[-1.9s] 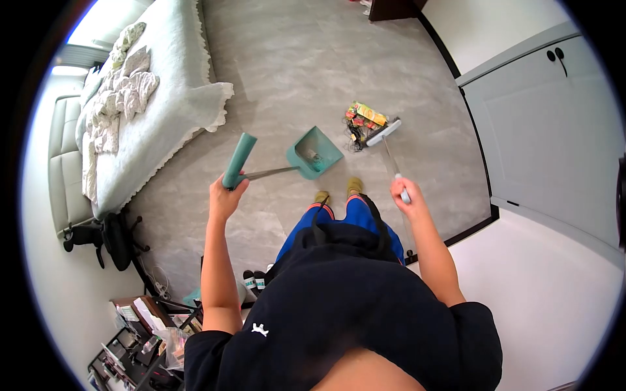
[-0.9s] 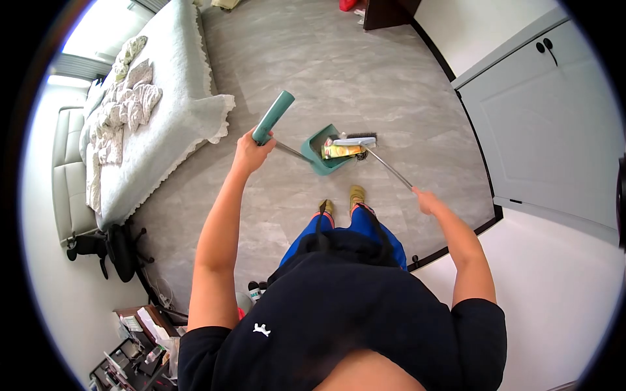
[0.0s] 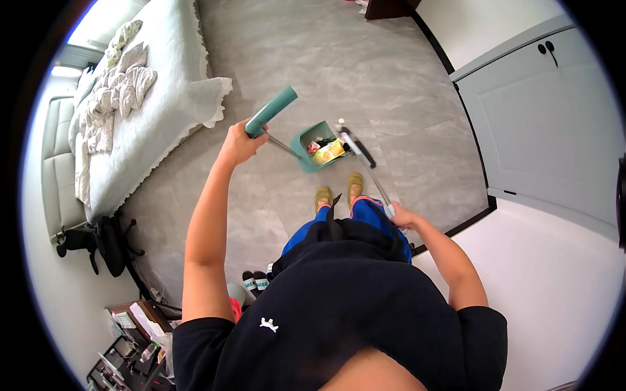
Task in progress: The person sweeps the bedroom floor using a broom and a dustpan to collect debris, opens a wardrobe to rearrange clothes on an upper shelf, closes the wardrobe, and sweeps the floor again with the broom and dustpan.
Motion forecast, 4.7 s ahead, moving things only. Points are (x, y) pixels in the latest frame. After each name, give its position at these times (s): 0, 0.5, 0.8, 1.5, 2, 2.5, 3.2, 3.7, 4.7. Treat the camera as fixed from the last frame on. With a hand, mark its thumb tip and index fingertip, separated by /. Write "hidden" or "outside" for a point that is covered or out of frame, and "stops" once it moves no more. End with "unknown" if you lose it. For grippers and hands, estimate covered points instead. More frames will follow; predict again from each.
teal long-handled dustpan: (314, 149) (307, 158) (308, 158) (312, 151) (299, 151) (286, 151) (288, 141) (278, 139) (265, 87)
gray broom: (357, 147) (325, 142) (345, 123) (341, 139) (329, 118) (339, 103) (308, 93) (322, 94) (279, 168)
yellow drink carton: (329, 152) (311, 157) (323, 155) (323, 155) (312, 150) (298, 148) (298, 135) (285, 133) (264, 80)
pile of small wrappers and debris: (318, 146) (325, 158) (312, 146) (312, 146) (299, 144) (283, 145) (283, 140) (271, 139) (256, 92)
left hand: (265, 135)/(263, 131) (260, 152)/(259, 147) (261, 156)/(259, 151) (266, 143)/(260, 145) (208, 231)/(207, 222) (218, 253)/(216, 240) (269, 271)/(269, 261) (281, 280)/(279, 277) (256, 252)/(252, 245)
right hand: (391, 220)/(392, 207) (412, 204)/(402, 184) (422, 203)/(418, 184) (400, 201)/(393, 183) (437, 220)/(433, 195) (393, 170)/(394, 150) (347, 144)/(350, 131) (367, 146)/(370, 136) (373, 194)/(371, 192)

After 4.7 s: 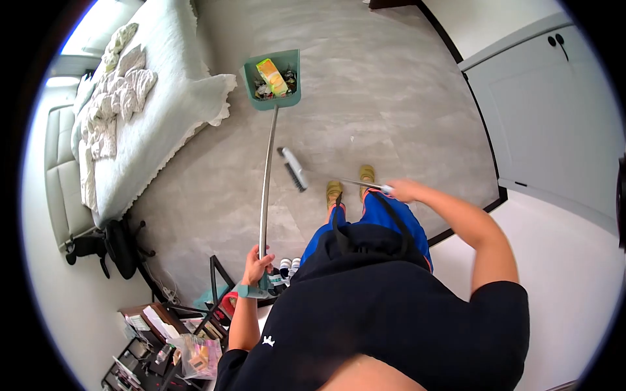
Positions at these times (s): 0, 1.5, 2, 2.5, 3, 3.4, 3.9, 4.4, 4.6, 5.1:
teal long-handled dustpan: (273, 84) (316, 98) (351, 136) (374, 147) (372, 142) (360, 146) (344, 160) (321, 172) (320, 173) (329, 176)
gray broom: (292, 168) (379, 111) (414, 103) (436, 129) (394, 139) (403, 133) (370, 153) (372, 153) (355, 162) (369, 138)
yellow drink carton: (272, 77) (315, 92) (355, 131) (377, 146) (377, 141) (366, 143) (347, 157) (331, 165) (325, 167) (335, 164)
pile of small wrappers and debris: (264, 90) (305, 102) (339, 133) (362, 143) (362, 137) (350, 140) (335, 151) (315, 164) (325, 180) (330, 181)
left hand: (273, 256)/(268, 248) (297, 251)/(292, 245) (272, 232)/(266, 232) (305, 183)/(309, 183) (316, 158)/(322, 158) (322, 163)/(319, 160) (314, 164)/(311, 165) (291, 179)/(289, 181) (289, 179)/(287, 181) (285, 182)/(282, 184)
right hand: (390, 192)/(387, 190) (412, 194)/(411, 202) (431, 225)/(431, 228) (431, 205)/(431, 207) (412, 228)/(412, 228) (428, 230)/(430, 232) (405, 233)/(407, 235) (400, 233)/(402, 236) (397, 235)/(398, 237) (425, 225)/(427, 229)

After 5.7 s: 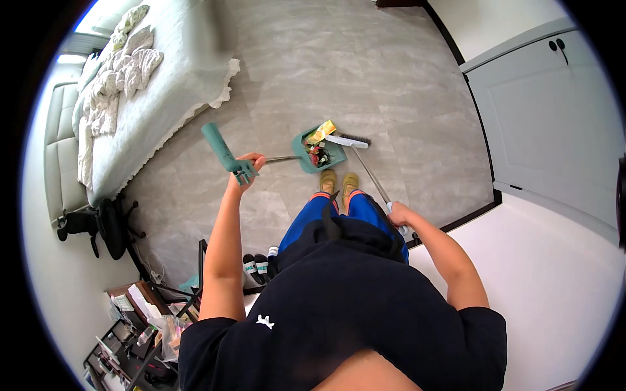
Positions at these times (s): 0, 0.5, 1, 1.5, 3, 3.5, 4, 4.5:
teal long-handled dustpan: (317, 152) (309, 152) (300, 157) (292, 159) (274, 178) (238, 165) (226, 155) (234, 163)
gray broom: (347, 141) (346, 149) (345, 144) (335, 142) (326, 139) (284, 156) (297, 161) (327, 99)
yellow drink carton: (320, 133) (312, 137) (304, 142) (292, 144) (267, 165) (224, 155) (212, 146) (218, 153)
pile of small wrappers and debris: (317, 155) (311, 158) (302, 164) (294, 165) (279, 181) (243, 163) (233, 153) (239, 161)
left hand: (263, 158)/(261, 159) (257, 165)/(255, 166) (240, 170)/(239, 171) (230, 181)/(231, 181) (202, 235)/(205, 234) (156, 268)/(162, 267) (152, 266)/(161, 267) (158, 285)/(169, 283)
right hand: (390, 217)/(393, 218) (427, 231)/(428, 226) (389, 216)/(392, 214) (411, 217)/(413, 216) (410, 210)/(411, 206) (363, 196)/(360, 196) (375, 171)/(376, 167) (400, 132)/(397, 129)

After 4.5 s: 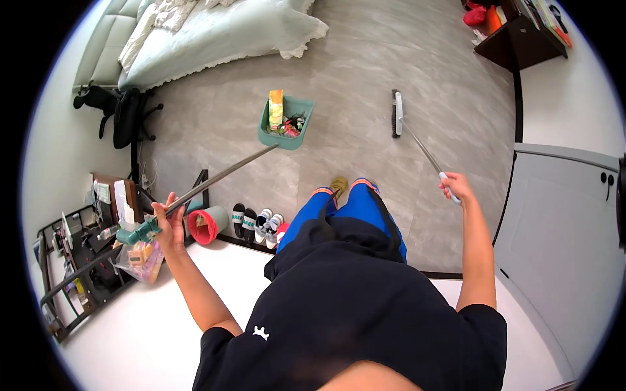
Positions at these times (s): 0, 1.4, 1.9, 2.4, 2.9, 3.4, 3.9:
teal long-handled dustpan: (286, 125) (241, 111) (290, 89) (361, 62) (370, 63) (377, 69) (360, 72)
gray broom: (397, 113) (363, 89) (353, 50) (423, 93) (444, 101) (403, 112) (395, 124)
yellow drink carton: (276, 109) (234, 98) (287, 75) (368, 51) (382, 57) (388, 64) (371, 67)
pile of small wrappers and debris: (291, 126) (246, 112) (295, 93) (361, 68) (366, 68) (372, 73) (358, 77)
left hand: (153, 205)/(165, 207) (136, 182)/(144, 184) (165, 126)/(171, 131) (251, 35)/(253, 41) (332, 25)/(328, 30) (362, 37)/(354, 38) (351, 40)/(343, 41)
right hand: (443, 180)/(441, 175) (415, 155)/(414, 152) (381, 99)/(381, 98) (405, 164)/(401, 161) (392, 170)/(392, 170) (372, 178)/(370, 178) (359, 180)/(358, 182)

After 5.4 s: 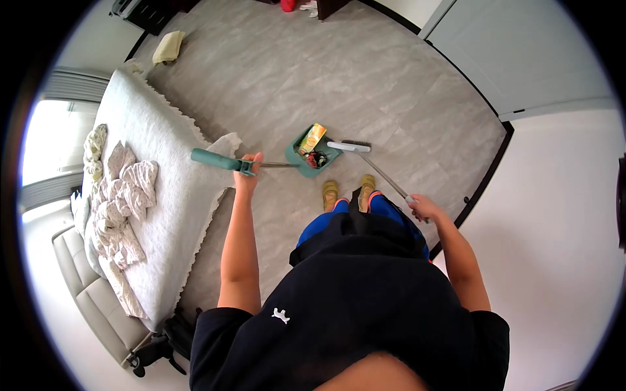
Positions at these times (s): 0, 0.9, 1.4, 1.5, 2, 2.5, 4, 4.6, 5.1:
teal long-handled dustpan: (312, 152) (362, 175) (368, 185) (366, 188) (335, 210) (235, 226) (278, 278) (392, 376) (439, 335)
gray broom: (349, 147) (385, 170) (460, 239) (456, 244) (407, 202) (318, 184) (338, 272) (373, 341) (418, 325)
yellow drink carton: (312, 139) (344, 153) (350, 161) (349, 163) (325, 172) (277, 170) (318, 208) (387, 300) (422, 306)
pile of small wrappers and debris: (315, 159) (348, 172) (354, 180) (353, 181) (329, 190) (280, 189) (302, 220) (377, 292) (415, 296)
left hand: (261, 155)/(258, 163) (266, 159)/(265, 158) (267, 160)/(265, 159) (266, 161)/(265, 160) (266, 162)/(263, 161) (264, 167)/(263, 163) (271, 172)/(270, 166) (412, 280)/(415, 278) (435, 309)/(442, 312)
right hand: (410, 205)/(407, 202) (399, 266)/(404, 252) (423, 263)/(423, 260) (423, 259)/(424, 255) (362, 253)/(365, 250) (339, 266)/(341, 259) (367, 330)/(372, 316) (404, 356)/(410, 355) (441, 354)/(440, 355)

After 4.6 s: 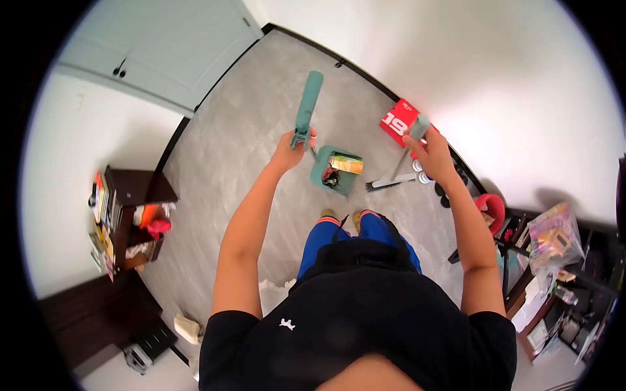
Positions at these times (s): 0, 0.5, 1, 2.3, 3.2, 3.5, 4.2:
teal long-handled dustpan: (335, 171) (350, 98) (347, 82) (257, 203) hidden hidden hidden
gray broom: (391, 182) (355, 127) (351, 110) (251, 191) hidden hidden hidden
yellow drink carton: (345, 164) (374, 118) hidden hidden hidden hidden hidden
pile of small wrappers and debris: (332, 178) (359, 129) hidden hidden hidden hidden hidden
left hand: (313, 141)/(312, 137) (379, 100)/(384, 90) (383, 101)/(392, 83) (273, 186)/(274, 186) (173, 311)/(182, 302) (158, 318)/(169, 316) (118, 322)/(117, 319)
right hand: (407, 138)/(413, 128) (393, 84)/(399, 84) (380, 84)/(392, 77) (248, 141)/(243, 124) (146, 292)/(148, 289) (130, 301)/(133, 300) (104, 304)/(106, 304)

